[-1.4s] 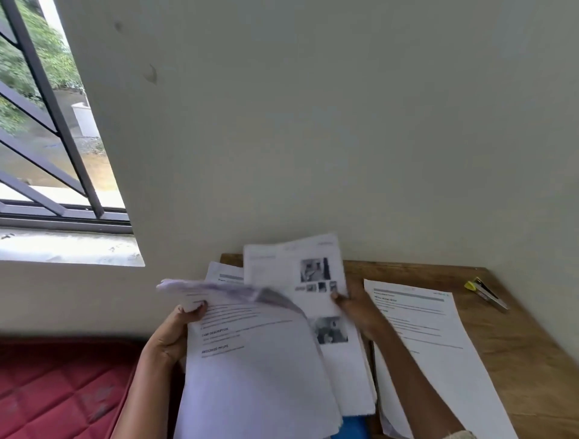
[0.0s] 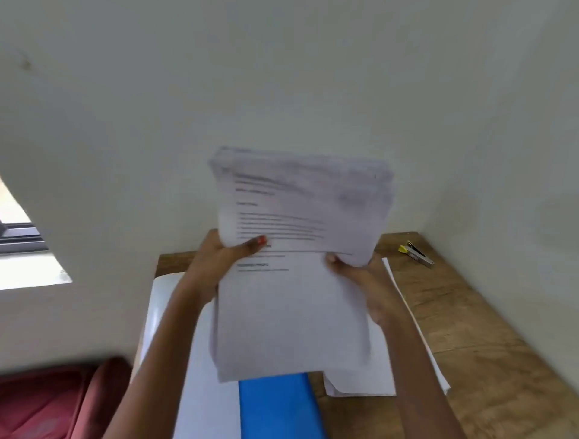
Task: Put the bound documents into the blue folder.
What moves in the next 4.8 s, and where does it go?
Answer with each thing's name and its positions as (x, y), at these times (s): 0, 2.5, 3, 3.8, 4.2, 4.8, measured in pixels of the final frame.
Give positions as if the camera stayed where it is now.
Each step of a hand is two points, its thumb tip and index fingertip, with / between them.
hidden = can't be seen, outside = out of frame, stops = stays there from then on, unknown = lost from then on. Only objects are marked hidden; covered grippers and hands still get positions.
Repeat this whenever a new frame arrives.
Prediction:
stack of printed documents: (297, 264) (425, 269) (414, 302) (403, 300) stops
blue folder with white flap: (244, 398) (244, 398) (244, 398) (263, 374) (229, 361) (240, 337)
left hand: (270, 242)/(264, 231) (370, 263)/(363, 258) (374, 293)/(364, 284) (240, 344)/(207, 330) (221, 329)/(240, 315) (261, 340)/(240, 321)
right hand: (323, 263)/(329, 251) (407, 264)/(404, 250) (400, 284)/(407, 280) (255, 322)/(255, 297) (266, 354)/(270, 338) (280, 292)/(272, 292)

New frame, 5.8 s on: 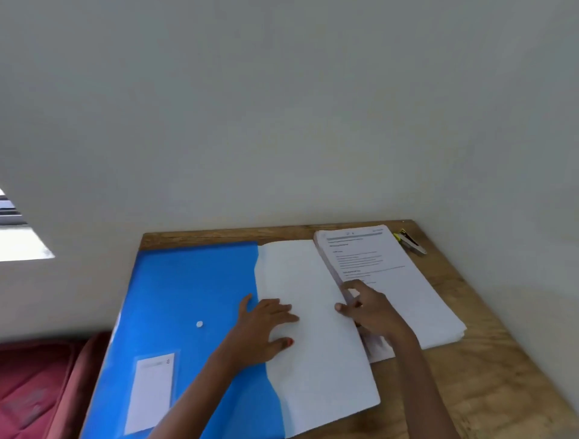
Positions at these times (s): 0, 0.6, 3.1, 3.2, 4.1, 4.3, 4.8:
stack of printed documents: (389, 282) (381, 287) (281, 288) (302, 284) (342, 314) (337, 319) (336, 339)
blue folder with white flap: (226, 335) (231, 332) (205, 360) (205, 360) (215, 343) (218, 339) (226, 338)
left hand: (292, 341)/(298, 314) (309, 325)/(309, 299) (271, 262)/(269, 242) (283, 270)/(280, 265) (280, 310)/(265, 332) (288, 311)/(268, 329) (300, 316)/(279, 332)
right hand: (336, 306)/(341, 289) (397, 270)/(416, 275) (326, 259)/(327, 233) (333, 285)/(334, 270) (358, 309)/(356, 291) (353, 319)/(347, 297) (353, 338)/(344, 315)

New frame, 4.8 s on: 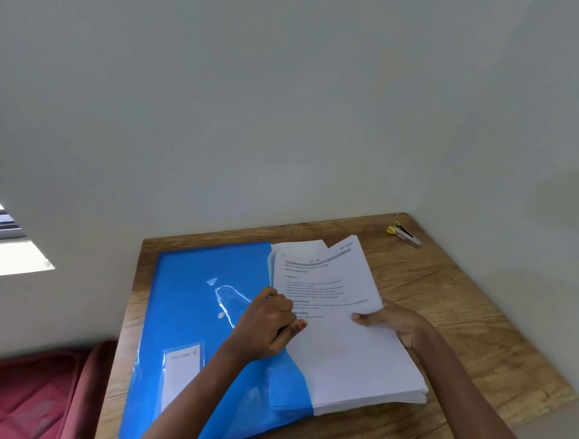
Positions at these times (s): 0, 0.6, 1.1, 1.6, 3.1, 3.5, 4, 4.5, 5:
stack of printed documents: (337, 326) (312, 289) (278, 329) (252, 334) (252, 334) hidden hidden hidden hidden
blue folder with white flap: (231, 335) (251, 334) (268, 336) (263, 342) (274, 322) (268, 321) stops
left hand: (301, 309)/(281, 327) (325, 312)/(305, 331) (273, 301)/(269, 287) (188, 318)/(187, 319) (243, 313)/(209, 300) (271, 319)/(263, 276) (268, 321)/(255, 274) (254, 302)/(250, 273) (253, 291)/(256, 285)
right hand: (354, 328)/(343, 307) (304, 313)/(302, 301) (296, 317)/(295, 308) (311, 328)/(312, 312) (311, 255)/(322, 261) (268, 314)/(273, 309) (270, 315)/(272, 312) (268, 356)/(263, 335) (273, 302)/(276, 305)

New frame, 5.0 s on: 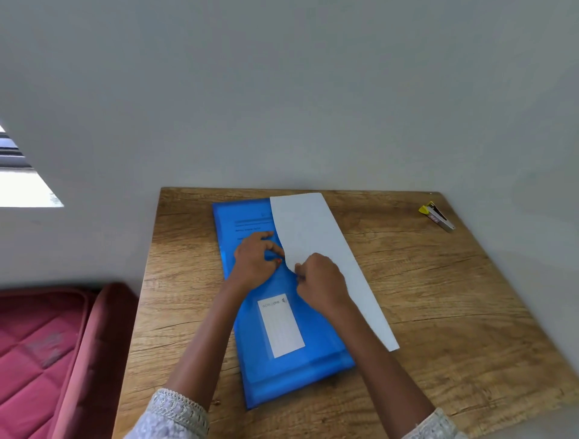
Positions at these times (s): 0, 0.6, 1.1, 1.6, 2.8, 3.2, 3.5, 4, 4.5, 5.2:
blue folder with white flap: (294, 290) (293, 290) (296, 288) (297, 289) (291, 286) (292, 286) (294, 286) (301, 289) (320, 278) (321, 276)
left hand: (280, 258)/(283, 252) (280, 256)/(282, 255) (285, 265)/(285, 255) (284, 265)/(284, 255) (285, 256)/(275, 255) (296, 250)/(284, 262) (288, 254)/(289, 263) (293, 279)/(262, 235) (344, 300)/(302, 282) (309, 255)/(300, 250)
right hand: (302, 272)/(304, 275) (301, 310)/(298, 295) (295, 266)/(302, 270) (298, 268)/(298, 270) (294, 273)/(290, 263) (299, 264)/(316, 284) (290, 263)/(302, 274) (312, 261)/(307, 273) (330, 262)/(330, 272) (326, 267)/(327, 266)

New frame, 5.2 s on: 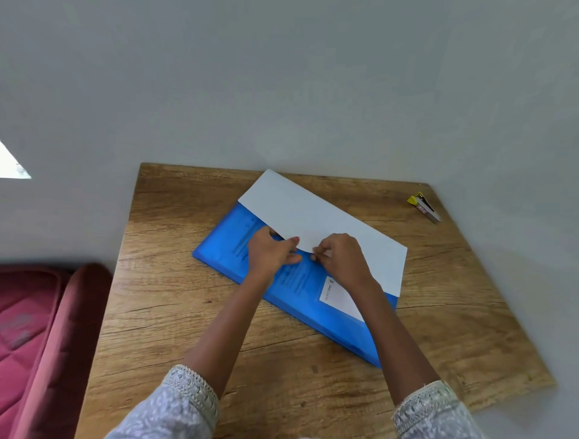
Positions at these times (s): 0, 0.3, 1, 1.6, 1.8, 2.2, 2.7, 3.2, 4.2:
blue folder with white flap: (308, 262) (307, 259) (308, 263) (313, 265) (313, 266) (310, 259) (286, 220) (267, 229) (270, 228)
small yellow and silver stapler: (423, 207) (423, 207) (423, 207) (423, 207) (423, 207) (423, 207) (423, 207) (423, 207) (278, 217)
left hand: (296, 240)/(287, 235) (306, 247)/(285, 221) (297, 232)/(286, 224) (252, 199)/(240, 206) (252, 197)/(239, 201) (241, 195)/(233, 198) (215, 181)/(196, 175) (197, 192)/(161, 179) (239, 208)/(229, 185)
right hand: (313, 254)/(314, 253) (320, 258)/(312, 265) (313, 248)/(316, 245) (378, 267)/(401, 267) (394, 267)/(403, 273) (397, 251)/(404, 251) (362, 199)/(362, 197) (366, 196)/(370, 192) (282, 224)/(269, 191)

